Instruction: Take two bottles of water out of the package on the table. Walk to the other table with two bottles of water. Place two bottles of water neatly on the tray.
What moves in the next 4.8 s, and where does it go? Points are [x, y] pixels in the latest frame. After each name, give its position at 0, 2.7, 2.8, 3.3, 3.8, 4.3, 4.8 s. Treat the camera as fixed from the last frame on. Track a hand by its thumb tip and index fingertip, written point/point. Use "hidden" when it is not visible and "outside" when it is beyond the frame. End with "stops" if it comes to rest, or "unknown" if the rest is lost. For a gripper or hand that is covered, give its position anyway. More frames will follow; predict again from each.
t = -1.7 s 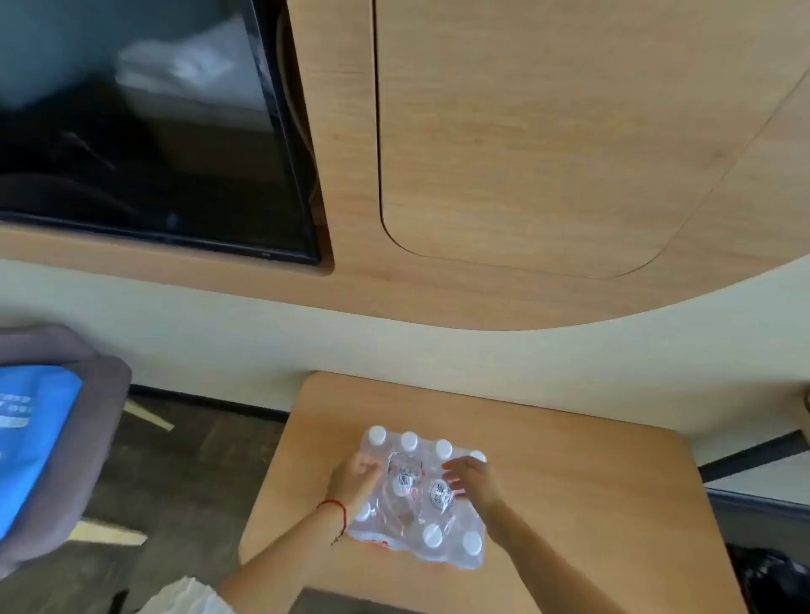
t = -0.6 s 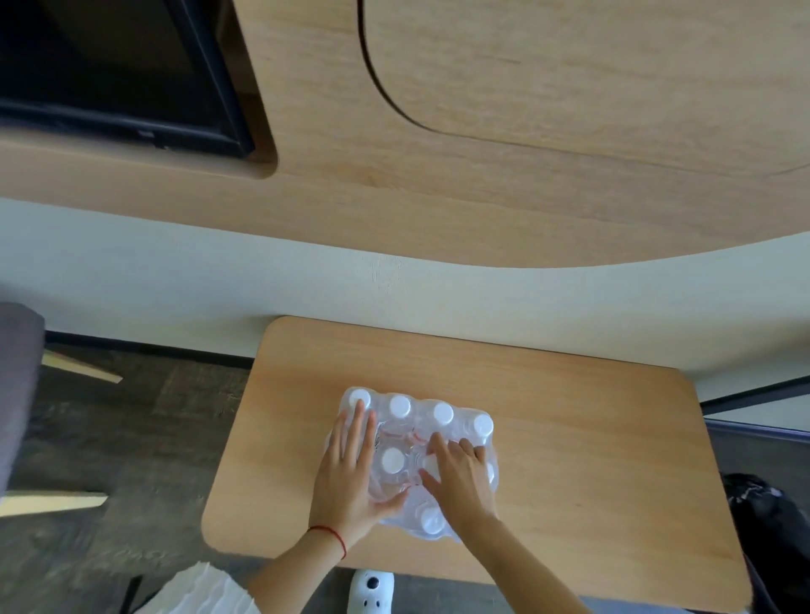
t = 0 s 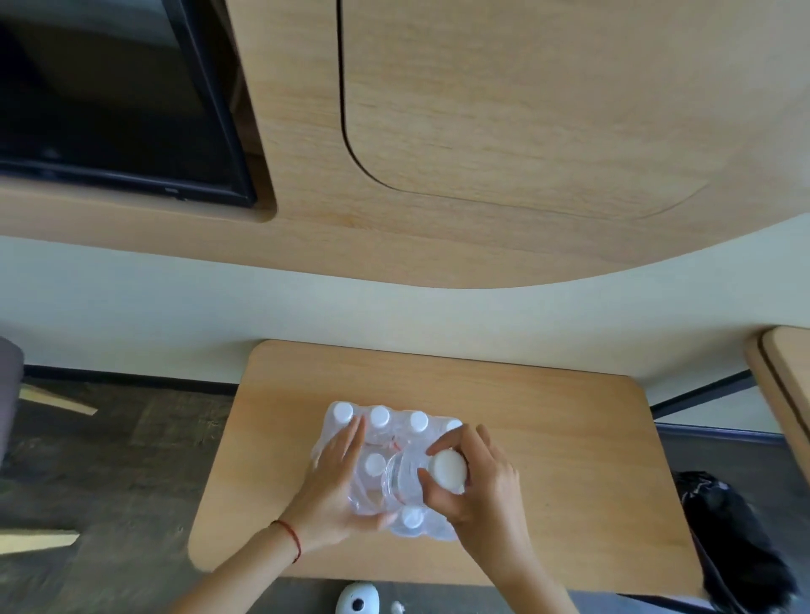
clear water bottle with white cap and red label: [428, 479] outside outside outside outside outside outside
clear water bottle with white cap and red label: [375, 472] hidden hidden hidden outside outside outside

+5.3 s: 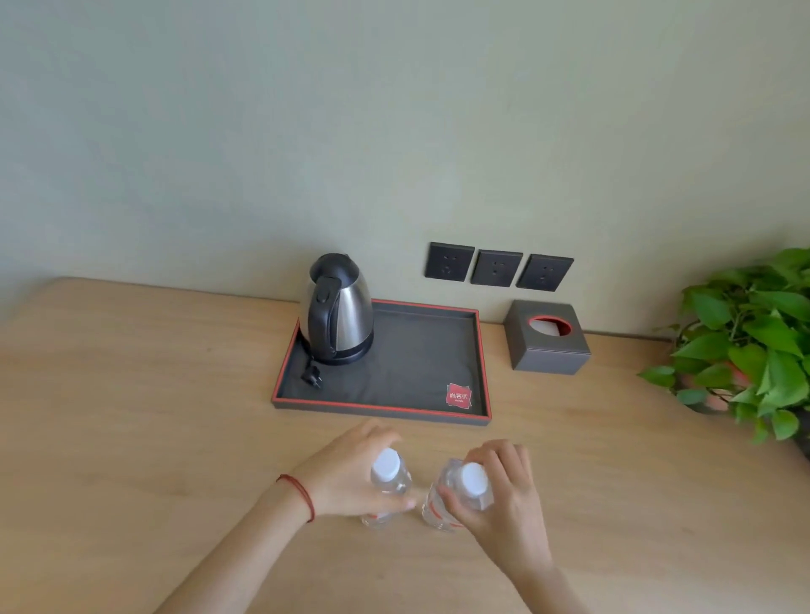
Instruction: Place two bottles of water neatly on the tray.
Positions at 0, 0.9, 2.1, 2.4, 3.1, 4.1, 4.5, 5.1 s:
clear water bottle with white cap and red label: [386, 487] [382, 467] [383, 464] [384, 465] [385, 466] [413, 295] [419, 292] [424, 289]
clear water bottle with white cap and red label: [456, 496] [454, 308] [451, 298] stops
left hand: [417, 498]/[413, 442] [405, 464]/[384, 444] [407, 456]/[388, 439] [407, 457]/[388, 439] [412, 455]/[393, 441] [426, 264]/[409, 259] [444, 251]/[416, 251] [452, 245]/[422, 250]
right hand: [438, 490]/[461, 471] [449, 273]/[465, 262] [457, 262]/[458, 255] stops

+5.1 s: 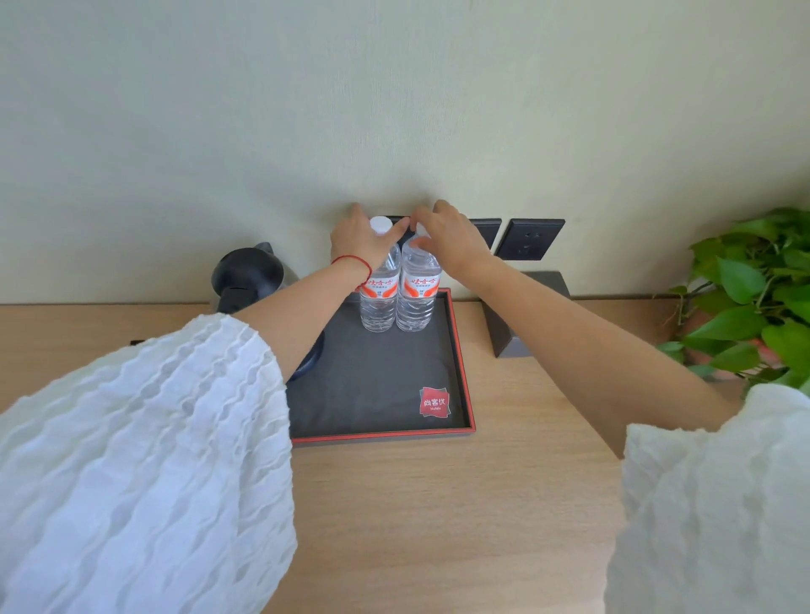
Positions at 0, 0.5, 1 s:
left hand: [409, 219]/[371, 228] [395, 231]/[369, 233] [399, 236]/[374, 235]

